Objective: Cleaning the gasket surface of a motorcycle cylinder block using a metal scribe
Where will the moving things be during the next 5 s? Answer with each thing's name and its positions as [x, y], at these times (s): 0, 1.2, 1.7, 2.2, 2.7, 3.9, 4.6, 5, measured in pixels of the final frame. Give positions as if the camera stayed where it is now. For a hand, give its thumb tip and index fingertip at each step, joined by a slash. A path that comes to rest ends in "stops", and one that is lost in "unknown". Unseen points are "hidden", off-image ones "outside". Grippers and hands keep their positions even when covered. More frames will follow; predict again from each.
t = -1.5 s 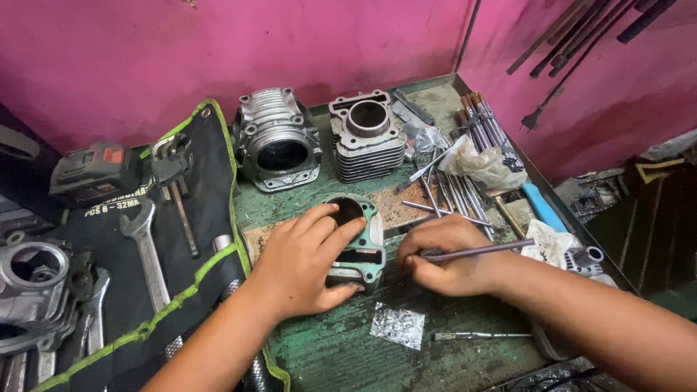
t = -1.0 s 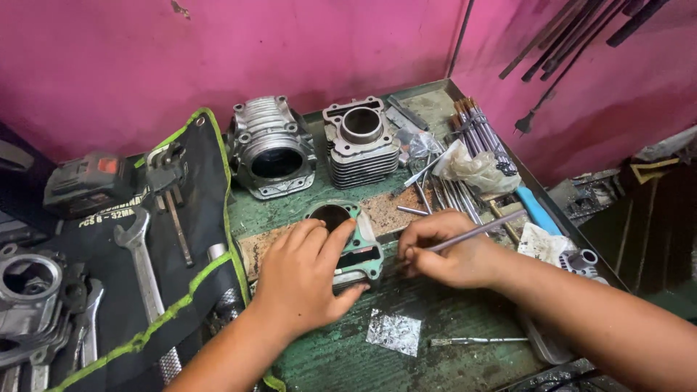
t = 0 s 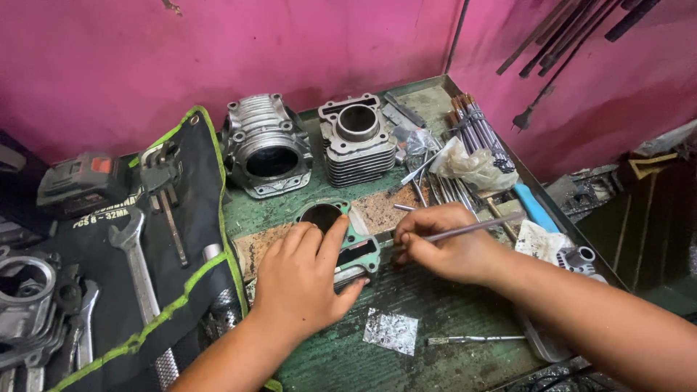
cylinder block with green gasket: [332, 247] [331, 246] [332, 243] [318, 244] [321, 247] [338, 248] [343, 245] [343, 246]
long thin metal scribe: [455, 232] [456, 239] [466, 248] [443, 260] [442, 232] [444, 239] [446, 235] [448, 243]
left hand: [363, 281]/[342, 219] [362, 283]/[343, 217] [338, 296]/[343, 215] [372, 280]/[323, 211] [376, 301]/[339, 215] [372, 299]/[343, 214] [379, 290]/[337, 215] [374, 284]/[341, 235]
right hand: [404, 238]/[400, 248] [401, 248]/[396, 259] [400, 243]/[400, 250] [389, 271]/[385, 255] [393, 245]/[387, 241] [394, 254]/[391, 244] [397, 247]/[394, 241] [397, 255]/[396, 254]

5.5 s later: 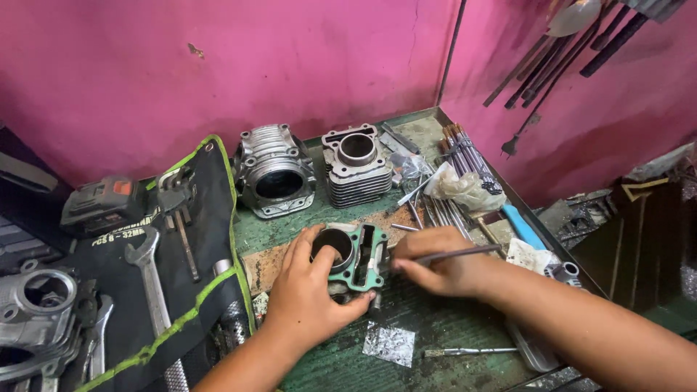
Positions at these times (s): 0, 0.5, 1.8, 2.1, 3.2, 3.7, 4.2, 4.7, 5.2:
long thin metal scribe: [441, 256] [438, 247] [453, 204] [464, 193] [401, 210] [430, 223] [429, 228] stops
left hand: [368, 297]/[337, 258] [368, 298]/[338, 255] [354, 279]/[347, 277] [359, 280]/[360, 276] [374, 301]/[344, 294] [378, 313]/[349, 229] [375, 310]/[348, 229] [376, 312]/[354, 233] [375, 311]/[355, 233]
right hand: [392, 266]/[394, 273] [394, 256]/[394, 252] [412, 223]/[417, 232] [419, 206]/[419, 214] [394, 240]/[415, 257] [390, 254]/[394, 254] [387, 247]/[383, 246] [388, 254]/[389, 258] [389, 253]/[389, 257]

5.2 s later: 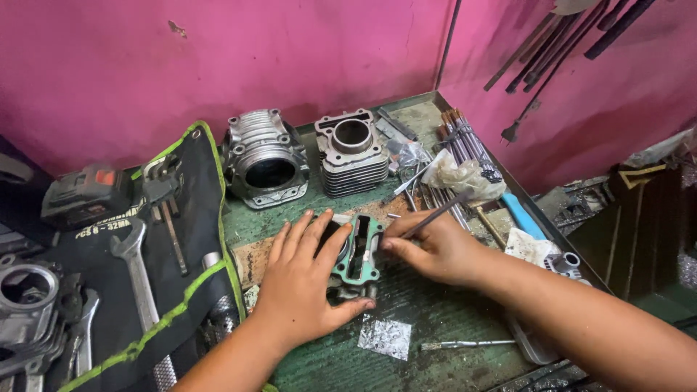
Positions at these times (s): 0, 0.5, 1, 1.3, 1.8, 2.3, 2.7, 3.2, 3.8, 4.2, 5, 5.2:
long thin metal scribe: [425, 222] [429, 221] [436, 223] [433, 223] [432, 235] [430, 222] [432, 233] [435, 228] [431, 223] [432, 231] [430, 224] [432, 231]
right hand: [384, 245]/[385, 248] [387, 234]/[384, 235] [384, 238]/[384, 237] [385, 240]/[382, 237] [382, 261]/[380, 261] [387, 239]/[382, 237] [383, 258]/[380, 260] [385, 248]/[385, 248] [385, 237]/[381, 234] [385, 243]/[380, 239] [383, 236]/[383, 236] [383, 245]/[380, 241]

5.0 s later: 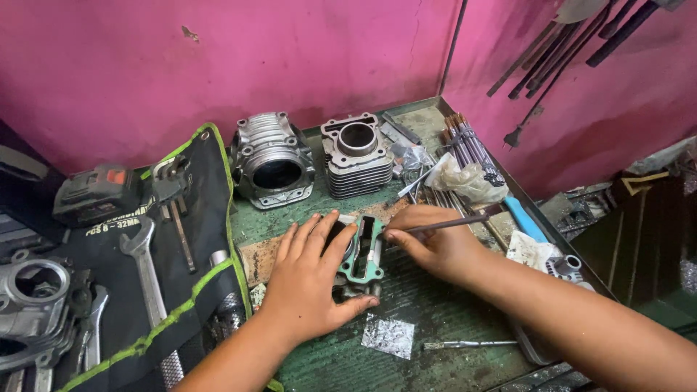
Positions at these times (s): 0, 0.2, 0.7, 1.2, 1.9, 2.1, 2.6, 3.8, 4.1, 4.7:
long thin metal scribe: [433, 225] [436, 232] [432, 232] [435, 228] [430, 232] [432, 243] [440, 238] [440, 239] [433, 241] [435, 234]
right hand: [388, 236]/[387, 237] [387, 245]/[384, 241] [387, 241]/[382, 237] [390, 236]/[385, 234] [385, 242]/[383, 238] [385, 262]/[379, 260] [392, 259]/[388, 259] [391, 259]/[388, 262] [389, 251]/[384, 251] [386, 253]/[381, 255]

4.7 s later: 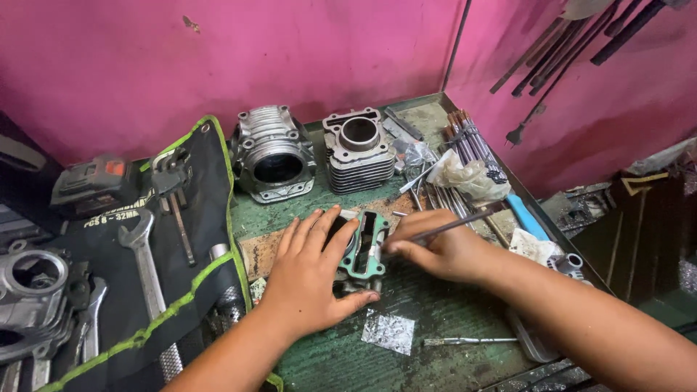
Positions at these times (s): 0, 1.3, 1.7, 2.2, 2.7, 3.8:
left hand: [375, 297]/[355, 219] [350, 265]/[350, 262] [369, 278]/[361, 255] [366, 275]/[356, 276] [343, 266]/[350, 265] [373, 290]/[345, 212]
right hand: [388, 249]/[383, 251] [396, 253]/[395, 255] [395, 266]/[387, 261] [393, 269]/[382, 263] [398, 259]/[387, 256] [390, 232]/[385, 230]

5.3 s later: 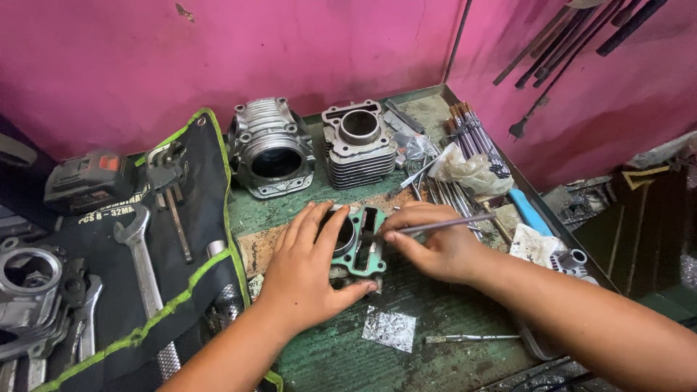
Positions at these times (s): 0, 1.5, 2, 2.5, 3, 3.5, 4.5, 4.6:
cylinder block with green gasket: [345, 245] [343, 240] [342, 241] [336, 243] [346, 262] [342, 258] [345, 248] [348, 248]
long thin metal scribe: [429, 226] [435, 262] [445, 272] [463, 228] [448, 239] [420, 238] [428, 215] [432, 210]
left hand: [372, 286]/[345, 209] [350, 254]/[334, 206] [349, 253]/[332, 207] [339, 235]/[310, 207] [336, 238]/[324, 215] [334, 224]/[315, 210] [324, 267]/[296, 242] [337, 270]/[296, 247]
right hand: [387, 235]/[382, 235] [387, 268]/[387, 270] [388, 276]/[388, 278] [408, 229]/[399, 230] [412, 226]/[389, 220] [380, 232]/[368, 227] [390, 216]/[379, 213] [394, 214]/[383, 210]

